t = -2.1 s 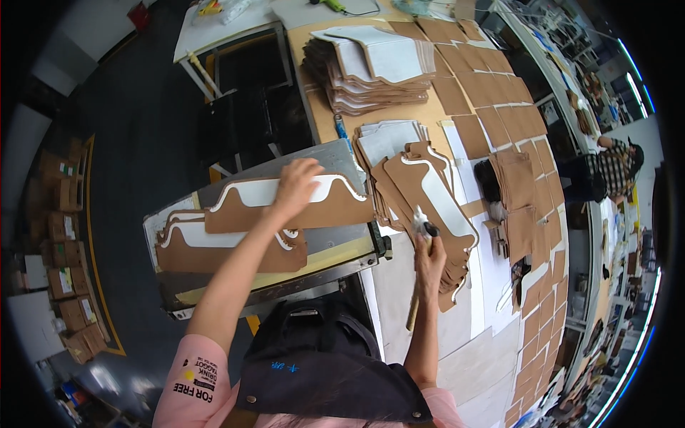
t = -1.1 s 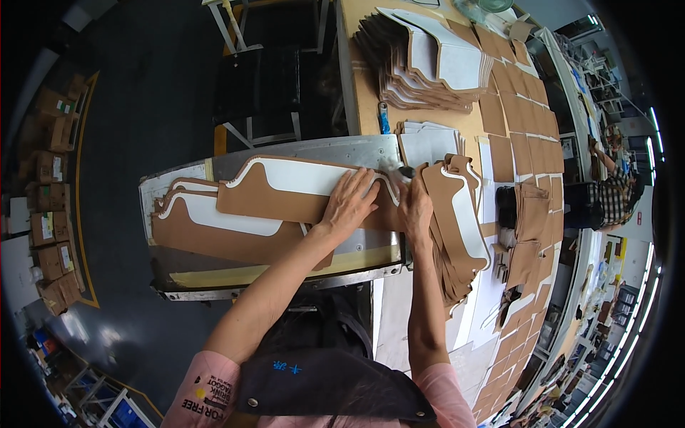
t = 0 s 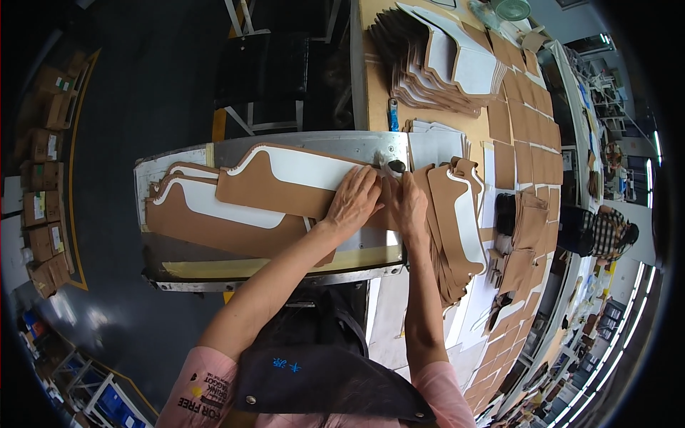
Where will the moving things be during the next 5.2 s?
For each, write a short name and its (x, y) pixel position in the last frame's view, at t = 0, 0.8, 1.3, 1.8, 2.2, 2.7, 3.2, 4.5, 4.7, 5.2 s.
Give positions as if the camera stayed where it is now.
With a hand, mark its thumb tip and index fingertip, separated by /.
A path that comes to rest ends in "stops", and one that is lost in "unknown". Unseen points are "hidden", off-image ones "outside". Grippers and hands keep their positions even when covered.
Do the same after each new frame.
hammer with yellow handle: (401, 186) (430, 223) (462, 210) (387, 172) (382, 163) (376, 162) (367, 166) (488, 250) (490, 252) (380, 248)
brown leather panel with white lining: (303, 186) (309, 182) (378, 197) (404, 206) (402, 203) (402, 204) (400, 204) (458, 223) (458, 218) (463, 228)
left hand: (380, 204)/(379, 178) (368, 188)/(373, 162) (376, 177)/(374, 164) (336, 197)/(336, 181) (348, 196)/(343, 181) (350, 197)/(345, 182) (347, 198)/(343, 180) (271, 221)/(274, 190) (272, 216)/(275, 192) (283, 210)/(283, 196)
right hand: (391, 179)/(402, 185) (427, 201)/(428, 202) (447, 204)/(455, 191) (379, 175)/(385, 171) (370, 163)/(377, 163) (365, 162)/(372, 162) (357, 168)/(366, 166) (485, 253)/(489, 251) (481, 252)/(489, 251) (370, 248)/(376, 246)

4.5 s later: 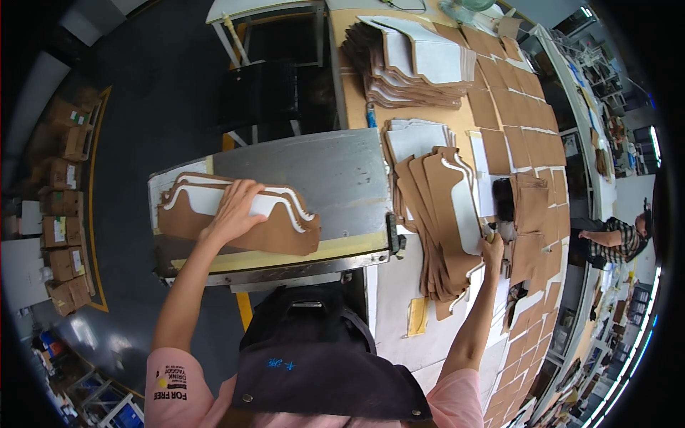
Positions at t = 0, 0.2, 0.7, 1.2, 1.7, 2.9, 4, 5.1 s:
hammer with yellow handle: (489, 236) (491, 237) (369, 234) (418, 208) (401, 184) (383, 174) (394, 196) (373, 161)
brown leather panel with white lining: (233, 221) (235, 223) (235, 223) (293, 198) (293, 200) (290, 203) (299, 196) (359, 191)
left hand: (263, 218)/(263, 190) (264, 214)/(264, 192) (272, 207)/(271, 194) (348, 176)/(351, 161) (354, 199)/(356, 176) (356, 200)/(355, 177) (347, 185)/(344, 172) (312, 193)/(308, 171)
right hand: (487, 240)/(491, 238) (481, 238)/(490, 236) (354, 236)/(361, 235) (400, 197)/(402, 199) (380, 179)/(386, 183) (363, 168)/(371, 170) (381, 179)/(390, 170) (346, 161)/(353, 162)

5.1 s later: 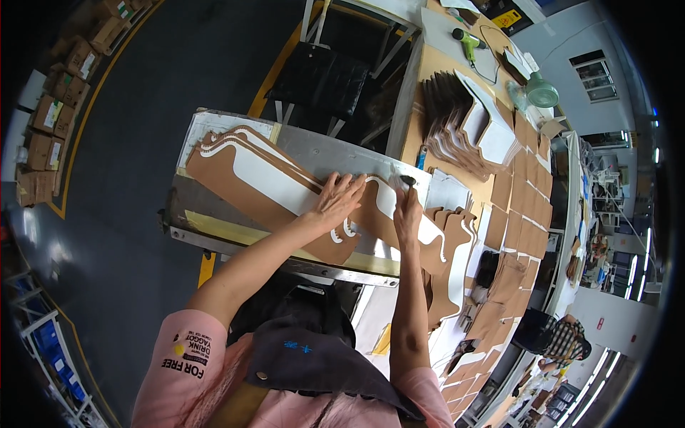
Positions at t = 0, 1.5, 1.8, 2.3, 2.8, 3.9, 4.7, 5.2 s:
hammer with yellow handle: (408, 197) (393, 192) (401, 199) (452, 253) (457, 290) (392, 246) stops
brown leather panel with white lining: (394, 219) (401, 227) (391, 223) (389, 231) (448, 255) (451, 263) stops
left hand: (356, 203)/(362, 183) (359, 210)/(359, 192) (354, 206)/(356, 187) (350, 206)/(357, 186) (230, 323)/(232, 314) (214, 350)/(210, 343) (212, 338)/(211, 338) (276, 297)/(286, 278)
right hand: (399, 191)/(403, 195) (384, 188)/(390, 189) (401, 200)/(407, 195) (442, 253)/(446, 252) (453, 290)/(461, 285) (331, 381)/(329, 384) (350, 374)/(346, 382) (327, 316)/(327, 305)

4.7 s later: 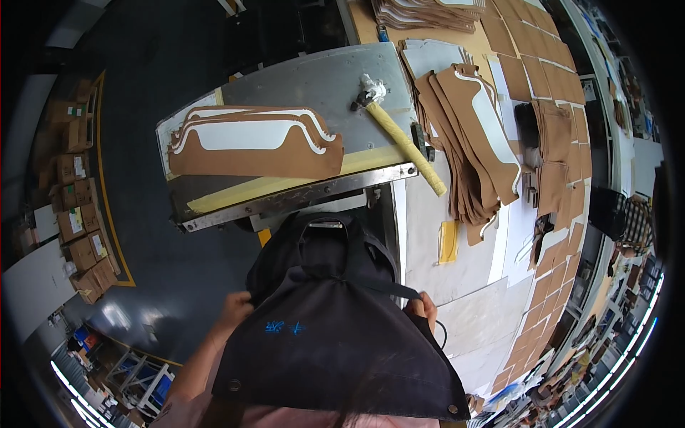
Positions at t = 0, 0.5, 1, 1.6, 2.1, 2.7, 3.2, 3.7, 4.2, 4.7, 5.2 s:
left hand: (255, 306)/(255, 306) (296, 239)/(298, 216) (305, 246)/(321, 233) (303, 249)/(325, 236) (322, 241)/(329, 231) (371, 251)/(372, 230) (378, 251)/(384, 244) (375, 260)/(384, 246) (338, 241)/(339, 222) (265, 158)/(263, 149) (285, 134)/(286, 118)
right hand: (411, 297)/(409, 308) (366, 240)/(361, 227) (352, 238)/(348, 232) (384, 252)/(380, 244) (365, 251)/(356, 233) (378, 246)/(369, 226) (379, 236)/(373, 220) (389, 248)/(389, 240) (401, 254)/(400, 245) (392, 136)/(394, 125) (314, 145)/(323, 129)

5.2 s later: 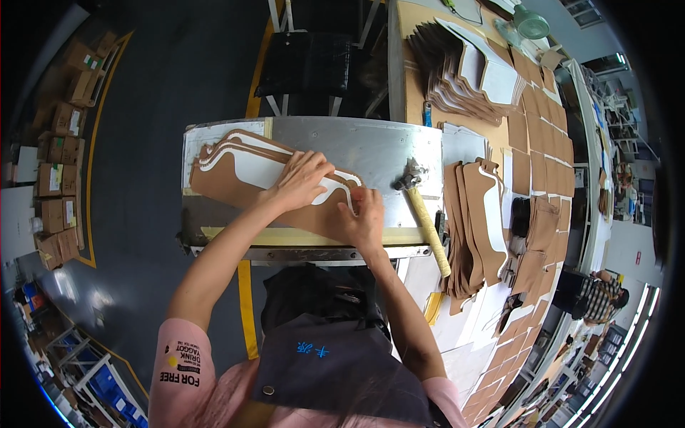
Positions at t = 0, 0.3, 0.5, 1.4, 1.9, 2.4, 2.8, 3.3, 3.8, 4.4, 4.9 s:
hammer with yellow handle: (423, 214) (421, 211) (418, 205) (439, 192) (426, 175) (423, 170) (424, 165) (441, 185) (439, 211) (458, 200) (423, 155)
brown leather panel with white lining: (272, 194) (278, 196) (283, 196) (352, 199) (347, 198) (346, 200) (345, 201) (347, 202) (355, 215) (413, 186) (417, 187)
left hand: (323, 189)/(329, 174) (323, 191)/(327, 179) (325, 194)/(326, 186) (399, 200)/(409, 176) (401, 201)/(409, 175) (402, 201)/(408, 176) (401, 202)/(406, 178) (380, 184)/(378, 160) (389, 188)/(386, 180) (370, 160)/(370, 148) (379, 187)/(381, 164)
right hand: (346, 207)/(359, 195) (416, 219)/(429, 205) (415, 212)/(422, 197) (434, 193)/(444, 180) (421, 179)/(431, 163) (417, 176)/(427, 159) (414, 175)/(424, 156) (428, 187)/(434, 181) (427, 201)/(431, 199) (449, 190)/(451, 186) (417, 159)/(426, 138)

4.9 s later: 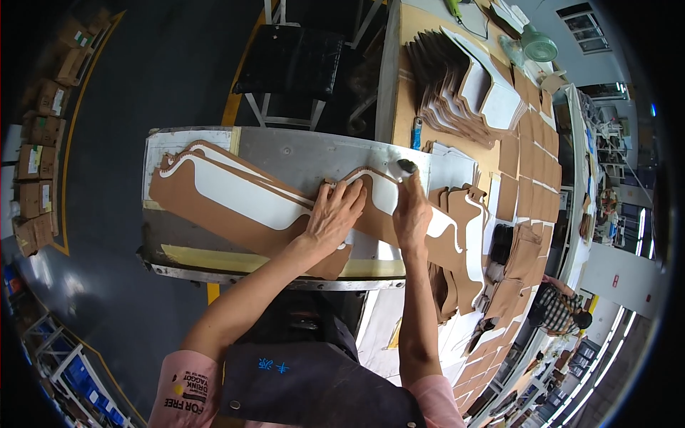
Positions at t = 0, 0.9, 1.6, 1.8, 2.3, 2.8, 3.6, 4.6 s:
hammer with yellow handle: (409, 186) (403, 200) (391, 186) (386, 184) (383, 183) (373, 197) (495, 268) (404, 285)
brown leather panel with white lining: (398, 218) (399, 221) (402, 223) (401, 222) (399, 220) (400, 221) (447, 235) (468, 264)
brown leather panel with white lining: (242, 215) (242, 215) (242, 215) (242, 215) (242, 215) (242, 215) (242, 215) (329, 221)
left hand: (356, 213)/(361, 189) (369, 209)/(373, 182) (362, 219)/(364, 192) (364, 217)/(365, 190) (364, 219)/(366, 192) (357, 222)/(358, 201) (315, 232)/(324, 208) (359, 181)/(360, 174)
right hand: (402, 187)/(415, 165) (398, 199)/(411, 181) (382, 187)/(394, 165) (378, 188)/(390, 165) (374, 188)/(384, 165) (365, 203)/(372, 174) (486, 265)/(491, 261) (397, 282)/(404, 278)

